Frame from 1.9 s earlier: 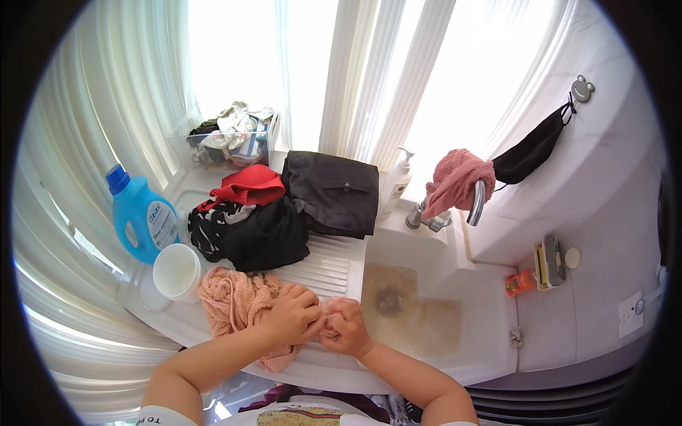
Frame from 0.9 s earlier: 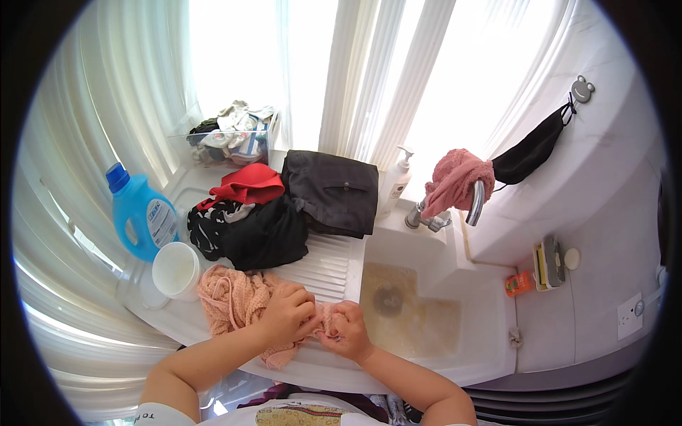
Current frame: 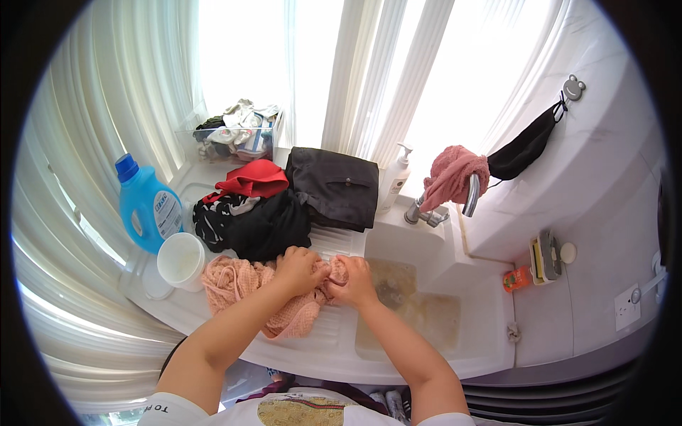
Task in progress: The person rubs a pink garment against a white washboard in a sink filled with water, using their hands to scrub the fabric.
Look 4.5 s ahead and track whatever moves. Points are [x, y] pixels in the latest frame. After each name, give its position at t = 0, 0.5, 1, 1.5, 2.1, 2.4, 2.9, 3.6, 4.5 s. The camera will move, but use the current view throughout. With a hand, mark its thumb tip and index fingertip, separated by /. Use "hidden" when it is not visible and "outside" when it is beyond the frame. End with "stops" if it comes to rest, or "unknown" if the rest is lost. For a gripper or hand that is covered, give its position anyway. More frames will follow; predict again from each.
peach-pink knitted garment: [260, 285] [261, 284] [260, 283] [259, 281] [263, 285] [263, 292] [260, 285] [282, 291] [296, 296]
left hand: [325, 268]/[316, 264] [324, 263]/[315, 257] [331, 261]/[317, 254] [332, 248]/[324, 248] [330, 275]/[325, 257] [334, 299]/[329, 288] [335, 268]/[326, 272] [337, 306]/[324, 247] [373, 302]/[380, 287]
right hand: [327, 282]/[337, 262] [323, 284]/[334, 261] [323, 279]/[334, 257] [320, 278]/[334, 252] [324, 291]/[340, 258] [316, 310]/[330, 282] [327, 288]/[335, 280] [368, 275]/[368, 286] [362, 338]/[359, 317]

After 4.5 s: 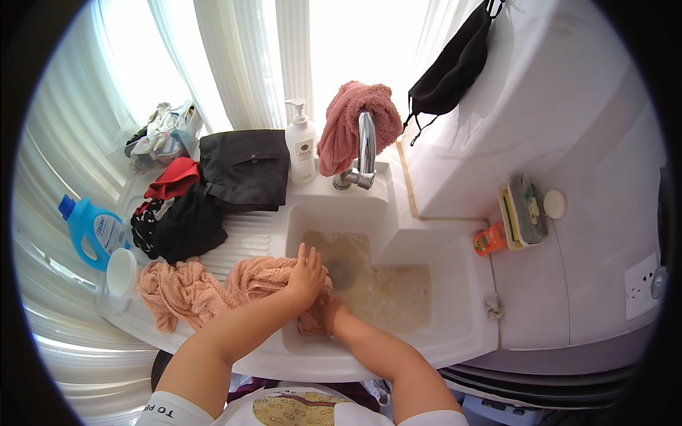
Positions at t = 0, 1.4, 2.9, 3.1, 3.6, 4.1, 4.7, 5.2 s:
peach-pink knitted garment: [240, 288] [202, 286] [234, 306] [216, 308] [220, 312] [219, 312] [231, 306] [232, 305]
left hand: [317, 283]/[323, 266] [256, 316]/[246, 291] [250, 238]/[245, 239] [243, 290]/[242, 280] [240, 300]/[244, 293] [244, 293]/[250, 281] [255, 251]/[250, 247] [261, 242]/[251, 240]
right hand: [322, 321]/[317, 298] [281, 247]/[299, 229] [256, 238]/[264, 228] [250, 291]/[253, 281] [253, 299]/[257, 290] [253, 308]/[262, 303] [258, 255]/[260, 238] [257, 248]/[263, 238]

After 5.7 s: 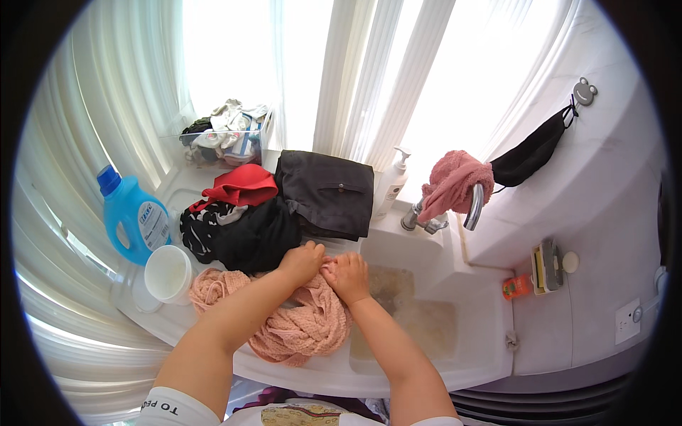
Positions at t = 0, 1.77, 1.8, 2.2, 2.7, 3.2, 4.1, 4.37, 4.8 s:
peach-pink knitted garment: [288, 319] [263, 311] [261, 310] [261, 307] [258, 308] [254, 306] [255, 297] [256, 297] [260, 304]
left hand: [332, 268]/[317, 257] [322, 296]/[313, 291] [321, 291]/[312, 288] [320, 305]/[311, 301] [319, 313]/[308, 307] [312, 316]/[302, 315] [321, 279]/[314, 280] [315, 273]/[311, 272] [317, 318]/[313, 316]
right hand: [324, 271]/[338, 261] [318, 318]/[325, 293] [315, 318]/[322, 294] [324, 322]/[338, 305] [318, 328]/[333, 306] [316, 327]/[329, 311] [312, 306]/[325, 276] [307, 301]/[326, 275] [310, 332]/[326, 314]

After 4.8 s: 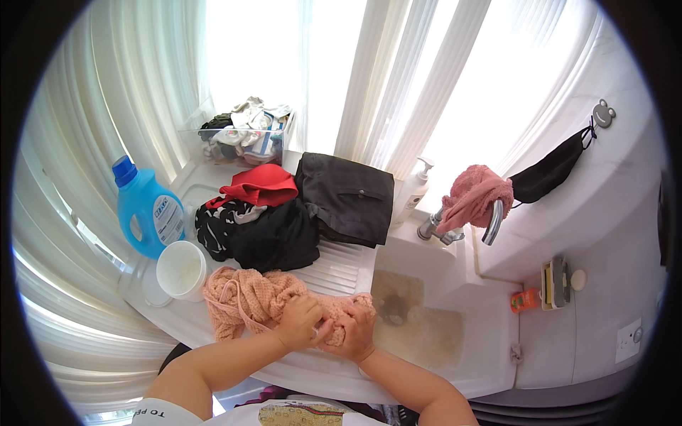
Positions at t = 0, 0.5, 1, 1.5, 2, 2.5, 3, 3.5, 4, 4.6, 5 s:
peach-pink knitted garment: [273, 305] [276, 304] [270, 306] [278, 306] [282, 301] [283, 292] [295, 298] [299, 316] [300, 308] [307, 306] [310, 307]
left hand: [330, 322]/[326, 319] [338, 321]/[337, 303] [326, 340]/[314, 332] [339, 345]/[337, 301] [342, 341]/[339, 300] [355, 296]/[340, 280] [339, 295]/[327, 260] [342, 325]/[340, 307] [307, 281]/[308, 261] [322, 290]/[317, 269] [302, 291]/[299, 273]
right hand: [321, 335]/[339, 318] [321, 329]/[339, 299] [315, 348]/[333, 326] [326, 339]/[345, 304] [331, 342]/[343, 306] [336, 310]/[354, 278] [374, 282]/[360, 288] [396, 326]/[404, 307] [336, 297]/[343, 276] [351, 309]/[370, 281] [338, 293]/[356, 263]

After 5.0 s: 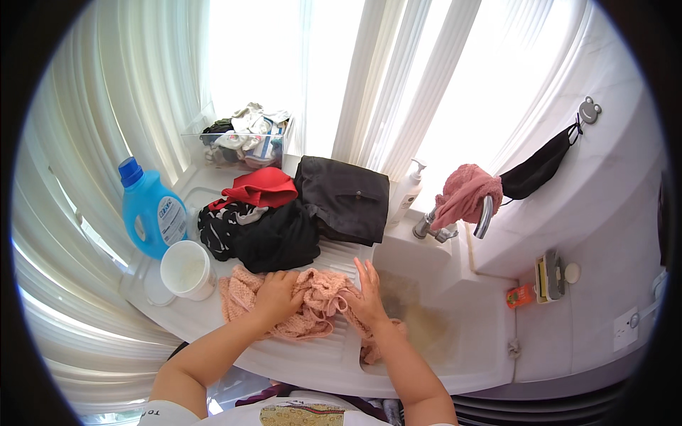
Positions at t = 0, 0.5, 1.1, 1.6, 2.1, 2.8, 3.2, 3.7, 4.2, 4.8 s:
peach-pink knitted garment: [311, 305] [311, 302] [317, 303] [316, 304] [315, 303] [316, 324] [321, 314] [322, 310] [320, 310] [326, 306]
left hand: [303, 289]/[301, 272] [335, 260]/[328, 254] [333, 277]/[326, 267] [331, 291]/[324, 277] [330, 283]/[324, 264] [326, 352]/[319, 338] [329, 336]/[333, 315] [330, 333]/[329, 312] [328, 331]/[326, 304] [299, 318]/[299, 292]
right hand: [338, 291]/[355, 262] [326, 279]/[339, 265] [318, 297]/[341, 259] [318, 309]/[334, 282] [318, 300]/[334, 275] [314, 357]/[329, 330] [323, 346]/[336, 315] [326, 339]/[332, 317] [330, 342]/[344, 308] [379, 324]/[378, 305]

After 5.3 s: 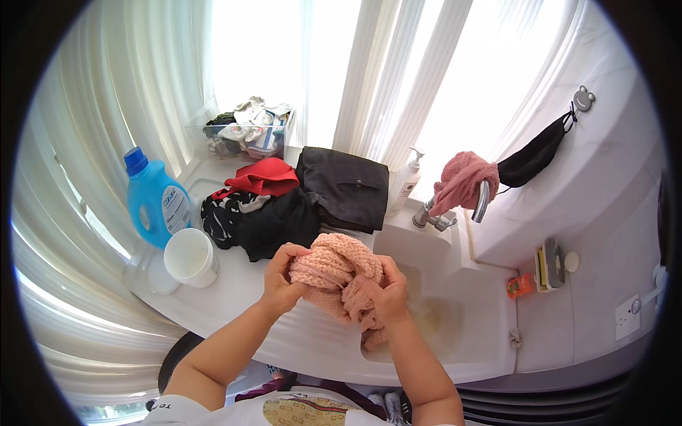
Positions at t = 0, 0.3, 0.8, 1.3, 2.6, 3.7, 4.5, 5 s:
peach-pink knitted garment: [339, 275] [335, 296] [340, 299] [349, 303] [356, 290] [359, 291] [354, 314] [345, 311]
left hand: [310, 280]/[307, 256] [312, 286]/[303, 277] [321, 296]/[316, 276] [325, 308]/[316, 289] [327, 259]/[320, 251] [326, 262]/[315, 250] [325, 316]/[315, 297] [316, 336]/[302, 324]
right hand: [353, 281]/[362, 258] [324, 311]/[332, 294] [320, 316]/[327, 280] [319, 326]/[328, 298] [318, 275]/[331, 260] [325, 278]/[337, 249] [317, 331]/[327, 298] [315, 344]/[328, 322]

